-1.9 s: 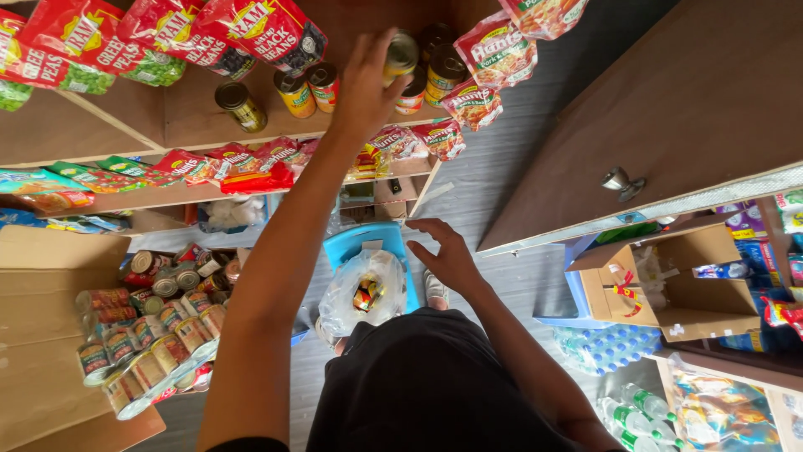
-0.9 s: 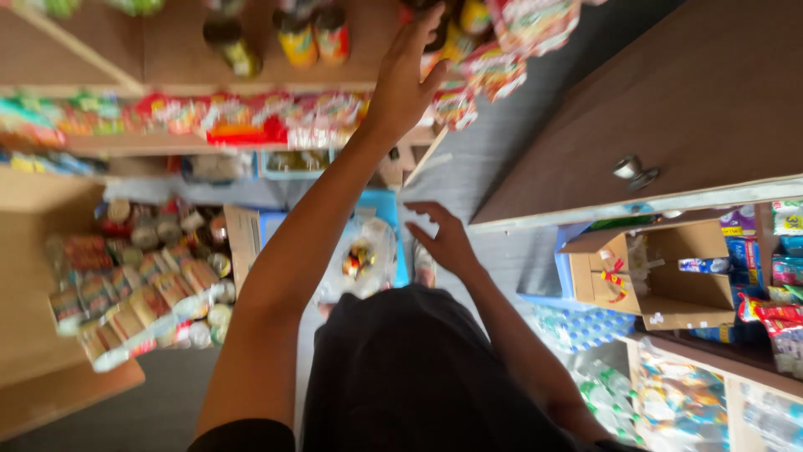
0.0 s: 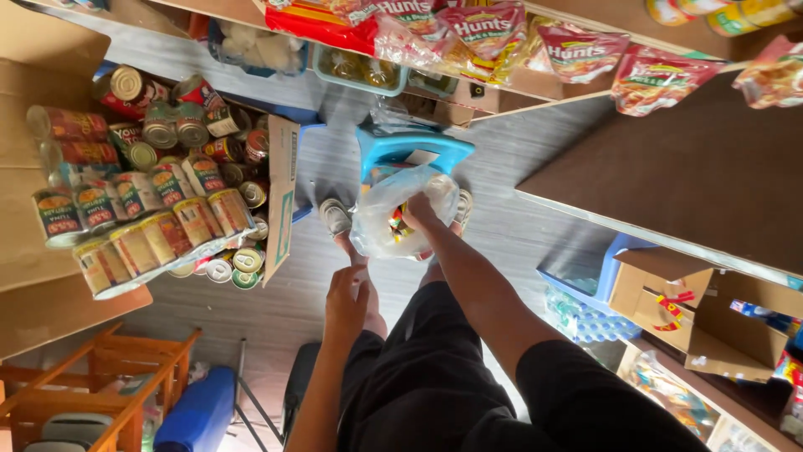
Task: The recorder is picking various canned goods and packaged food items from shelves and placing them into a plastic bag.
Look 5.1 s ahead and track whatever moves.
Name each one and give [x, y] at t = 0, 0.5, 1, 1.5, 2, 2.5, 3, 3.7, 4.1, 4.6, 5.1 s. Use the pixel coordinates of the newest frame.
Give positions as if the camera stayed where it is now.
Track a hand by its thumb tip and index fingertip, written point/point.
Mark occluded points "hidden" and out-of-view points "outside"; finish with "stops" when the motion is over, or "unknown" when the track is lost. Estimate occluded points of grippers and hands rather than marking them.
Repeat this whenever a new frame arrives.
short wide yellow can: hidden hidden hidden [429, 235] [619, 208] [689, 235] [633, 248] [720, 167] outside outside outside
translucent white plastic bag: [401, 213] [414, 199] [414, 202] [425, 219] stops
left hand: [363, 280]/[362, 262] [360, 282]/[357, 267] [362, 286]/[360, 272] [436, 274]/[418, 232] [601, 243]/[624, 187] [645, 242]/[670, 197] [606, 269]/[654, 209] [679, 185]/[702, 132] outside outside outside
right hand: [401, 206]/[404, 184] [398, 196]/[408, 169] [404, 192]/[405, 178] [419, 255]/[421, 216] [617, 213]/[610, 171] [752, 213]/[667, 176] [649, 258]/[625, 204] [643, 233]/[752, 174] [636, 282]/[683, 246] [620, 297]/[639, 264] [602, 286]/[616, 257]

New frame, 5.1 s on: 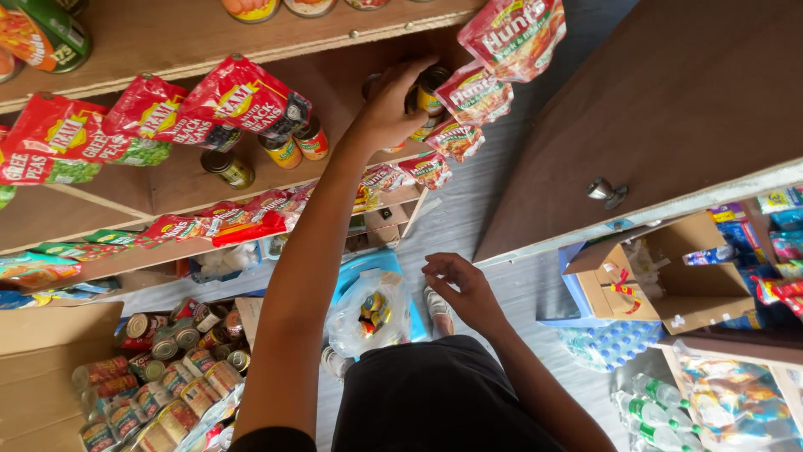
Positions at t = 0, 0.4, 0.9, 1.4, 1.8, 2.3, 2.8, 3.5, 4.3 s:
small yellow can with green logo: [432, 90] [420, 85] [349, 139] [340, 159] stops
short wide yellow can: [399, 86] [393, 94] [383, 107] stops
translucent white plastic bag: [370, 314] [370, 314] [370, 314] [370, 314] [370, 314] [362, 316] [364, 314] [348, 317] [348, 317]
left hand: [421, 104]/[431, 57] [435, 98]/[427, 62] [358, 148]/[342, 109] [359, 191]/[344, 162] [363, 323]/[362, 319] [380, 299]/[369, 297] [396, 295]/[386, 289] [388, 310]/[372, 307] [372, 294]/[363, 282]
right hand: [429, 280]/[427, 260] [424, 287]/[420, 267] [418, 294]/[415, 275] [412, 298]/[407, 281] [404, 320]/[398, 311] [398, 332]/[391, 323] [394, 317]/[389, 309] [400, 329]/[395, 316] [389, 305]/[381, 279]

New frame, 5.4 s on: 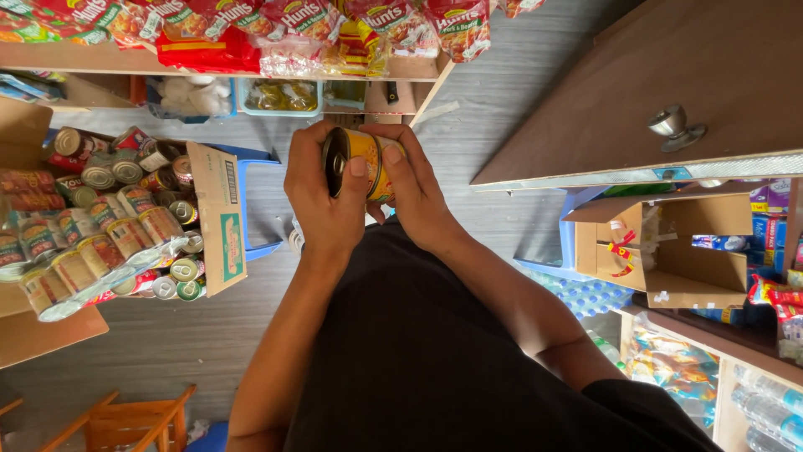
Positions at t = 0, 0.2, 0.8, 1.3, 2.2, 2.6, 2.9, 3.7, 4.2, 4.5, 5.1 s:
stacked pair of short yellow cans: [364, 166] [368, 161] [374, 167] [360, 155] [355, 113] [380, 15] outside outside hidden hidden hidden
left hand: [362, 155]/[339, 131] [363, 156]/[343, 126] [366, 154]/[359, 131] [362, 149]/[340, 109] [352, 123]/[337, 76] [393, 51]/outside outside outside [333, 151]/[334, 145] [320, 230]/[305, 216] [316, 228]/[302, 219]
right hand: [393, 147]/[364, 136] [396, 141]/[369, 130] [400, 144]/[375, 140] [403, 116]/[367, 123] [404, 112]/[375, 107] [443, 94]/[421, 70] [434, 125]/[419, 105] [414, 152]/[402, 136] [378, 187]/[371, 181] [346, 223]/[343, 215] [358, 239]/[345, 221]

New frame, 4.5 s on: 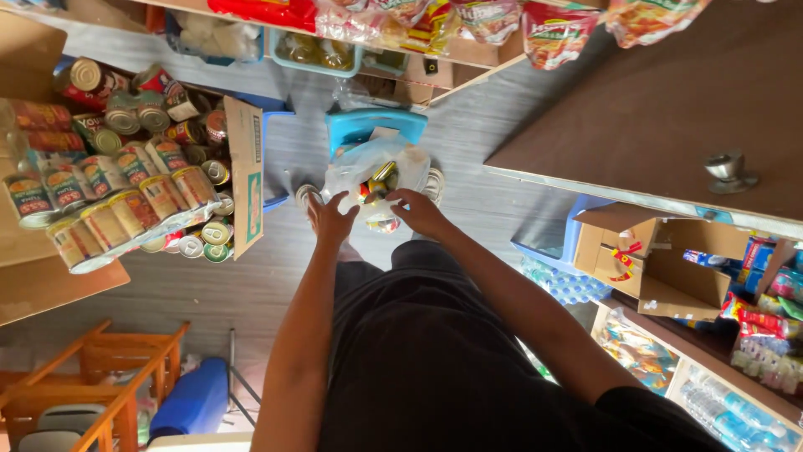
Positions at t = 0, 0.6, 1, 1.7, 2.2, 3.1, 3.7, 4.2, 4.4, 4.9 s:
left hand: [358, 208]/[344, 191] [356, 207]/[341, 195] [355, 205]/[343, 193] [354, 204]/[344, 187] [371, 199]/[361, 176] [346, 178]/[333, 176] [324, 160]/[312, 161] [328, 167]/[316, 167] [329, 170]/[315, 165] [337, 184]/[330, 170]
right hand: [391, 209]/[387, 199] [391, 219]/[379, 198] [378, 223]/[383, 225] [378, 165]/[385, 148] [382, 197]/[386, 182] [349, 159]/[350, 140] [374, 200]/[362, 177] [360, 181]/[361, 168] [365, 184]/[363, 167] [380, 198]/[383, 192]

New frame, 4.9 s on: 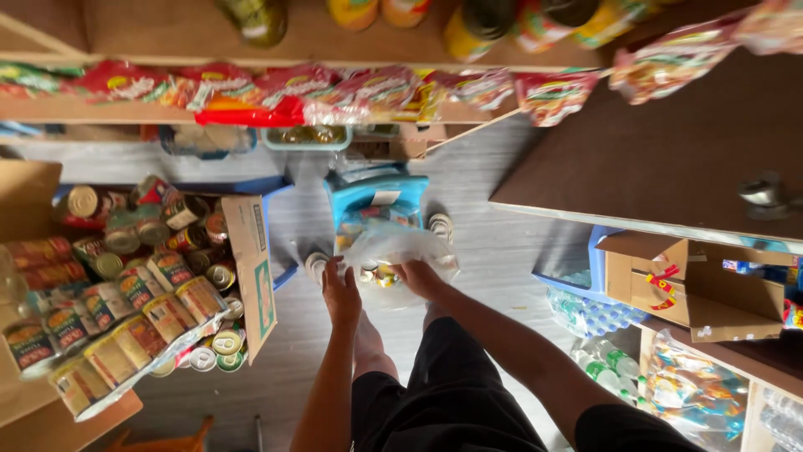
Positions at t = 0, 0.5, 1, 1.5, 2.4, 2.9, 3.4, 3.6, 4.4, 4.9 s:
small yellow can with green logo: [477, 28] [477, 28] [477, 28] [505, 1] hidden hidden outside outside [512, 6] outside
small yellow can with green logo: hidden [429, 258] [515, 241] [559, 238] [560, 246] [559, 251] [567, 248] [569, 250] [584, 236] [588, 236]
red and orange can with dark lid: [550, 21] [550, 21] [550, 21] [550, 21] outside outside outside outside outside outside
translucent white plastic bag: [395, 261] [423, 272] [534, 331] stops
left hand: [349, 268]/[340, 256] [364, 264]/[350, 248] [410, 222]/[386, 205] [538, 33]/outside [560, 26]/outside outside outside outside [549, 47]/outside [611, 30]/outside
right hand: [391, 269]/[393, 261] [443, 252]/[429, 244] [544, 237]/[508, 225] [595, 239]/[556, 217] [598, 246]/[560, 219] [596, 250]/[557, 225] [604, 250]/[569, 222] [604, 252]/[570, 224] [620, 236]/[584, 210] [624, 237]/[591, 212]

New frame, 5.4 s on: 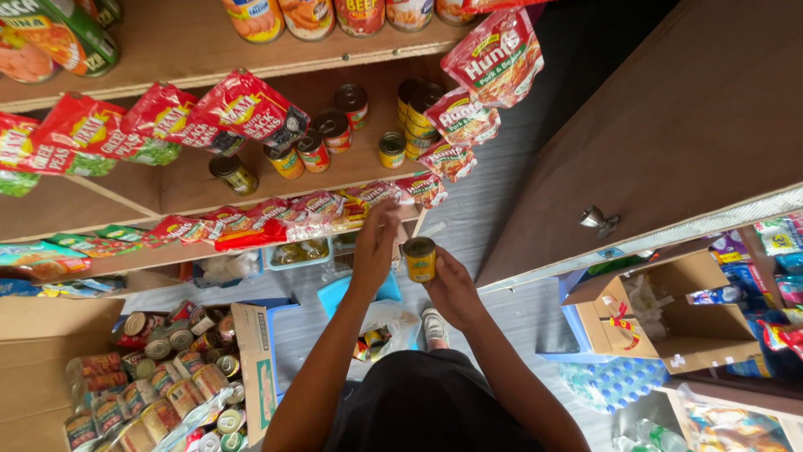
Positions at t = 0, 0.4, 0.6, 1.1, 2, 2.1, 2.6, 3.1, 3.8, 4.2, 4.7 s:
small yellow can with green logo: [420, 259] [399, 220] [388, 139] [394, 131] [397, 128] [396, 131] [389, 130] stops
left hand: [395, 221]/[395, 207] [409, 230]/[393, 202] [403, 151]/[379, 126] [399, 150]/[387, 117] [402, 149]/[396, 104] [402, 149]/[398, 109] [399, 149]/[385, 103] [403, 150]/[380, 106] [397, 148]/[374, 117] [395, 159]/[370, 125] [391, 159]/[375, 123]
right hand: [440, 258]/[422, 243] [430, 243]/[422, 221] [428, 254]/[419, 237] [433, 265]/[422, 251] [416, 251]/[409, 233] [404, 226]/[407, 200] [386, 180]/[403, 153] [382, 185]/[401, 156] [381, 185]/[397, 154] [381, 188]/[400, 158] [382, 204]/[398, 170]

